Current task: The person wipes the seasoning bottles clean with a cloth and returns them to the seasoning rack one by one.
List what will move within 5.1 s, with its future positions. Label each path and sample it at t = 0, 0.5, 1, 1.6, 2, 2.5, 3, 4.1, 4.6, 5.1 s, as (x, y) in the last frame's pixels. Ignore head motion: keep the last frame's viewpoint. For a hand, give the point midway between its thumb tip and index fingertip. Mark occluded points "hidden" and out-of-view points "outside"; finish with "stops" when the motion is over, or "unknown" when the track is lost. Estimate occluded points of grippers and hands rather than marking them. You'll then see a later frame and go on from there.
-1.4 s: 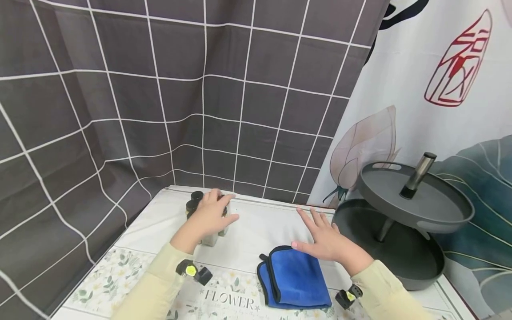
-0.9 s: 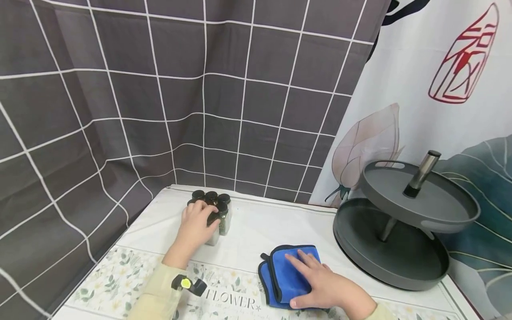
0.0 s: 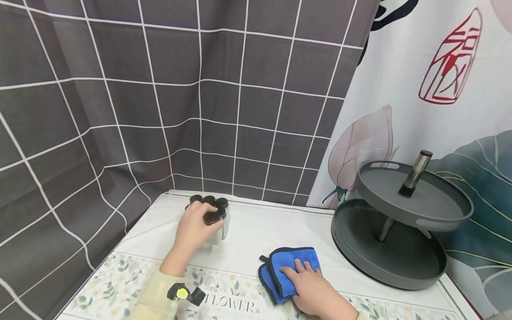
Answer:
blue cleaning cloth: (289, 271) (292, 264) (291, 250) (290, 235) (292, 233) (290, 233) (291, 235) (295, 238) stops
black-capped bottle of gray-beige seasoning: (214, 228) (257, 235) (268, 241) (270, 240) stops
left hand: (224, 219) (268, 226) (277, 233) (272, 239) (273, 239) (273, 238) (272, 240) (275, 239) (274, 243) (275, 244)
right hand: (291, 285) (302, 269) unknown

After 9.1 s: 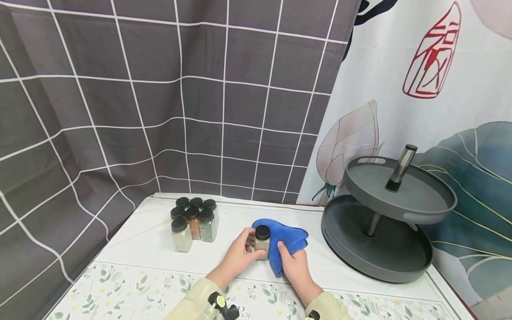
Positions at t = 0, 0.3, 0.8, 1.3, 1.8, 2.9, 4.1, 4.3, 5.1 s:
blue cleaning cloth: (283, 240) (285, 240) (289, 235) (285, 236) (284, 240) (293, 207) (293, 207) (293, 205) (283, 223)
black-capped bottle of gray-beige seasoning: (262, 242) (261, 242) (262, 242) (262, 241) (263, 242) (246, 212) (244, 197) (248, 200) (260, 202)
left hand: (265, 242) (265, 243) (262, 240) (262, 240) (266, 242) (253, 211) (254, 197) (258, 199) (268, 207)
right hand: (285, 240) (286, 240) (295, 236) (287, 239) (286, 242) (302, 211) (296, 200) (297, 199) (292, 209)

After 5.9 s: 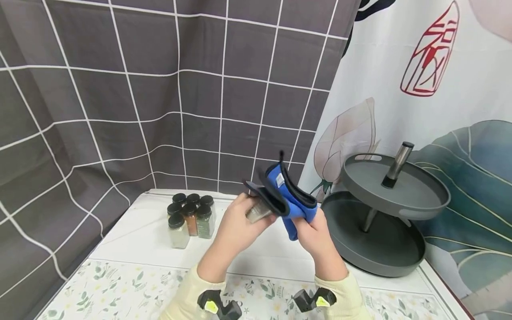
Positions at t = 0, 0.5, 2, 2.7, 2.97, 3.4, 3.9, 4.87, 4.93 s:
blue cleaning cloth: (286, 197) (279, 199) (275, 233) stops
black-capped bottle of gray-beige seasoning: (259, 211) hidden (256, 197) (323, 207) (350, 223) (351, 235) (345, 230) (354, 240) (361, 242)
left hand: (274, 207) (270, 205) (262, 199) (258, 203) (204, 185) (158, 223) (159, 229) (170, 228) (171, 228)
right hand: (295, 208) (296, 209) (261, 222) (327, 204) (355, 219) (355, 229) (351, 222) (357, 232) (363, 236)

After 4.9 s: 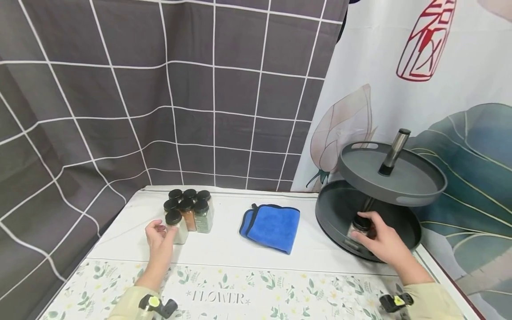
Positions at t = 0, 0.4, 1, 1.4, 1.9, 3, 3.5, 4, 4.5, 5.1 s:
blue cleaning cloth: (271, 228) (271, 228) (271, 228) (269, 224) (272, 223) (282, 221) (280, 221) (279, 226) stops
black-capped bottle of gray-beige seasoning: (358, 230) (393, 241) (400, 239) stops
black-capped bottle of off-white seasoning: (177, 228) (176, 228) (176, 228) (176, 226) (228, 238) (258, 228) stops
left hand: (169, 225) (172, 225) (175, 228) (178, 229) (231, 239) (261, 229) stops
right hand: (360, 224) (394, 230) (393, 220) (274, 236) (280, 230) (286, 223) stops

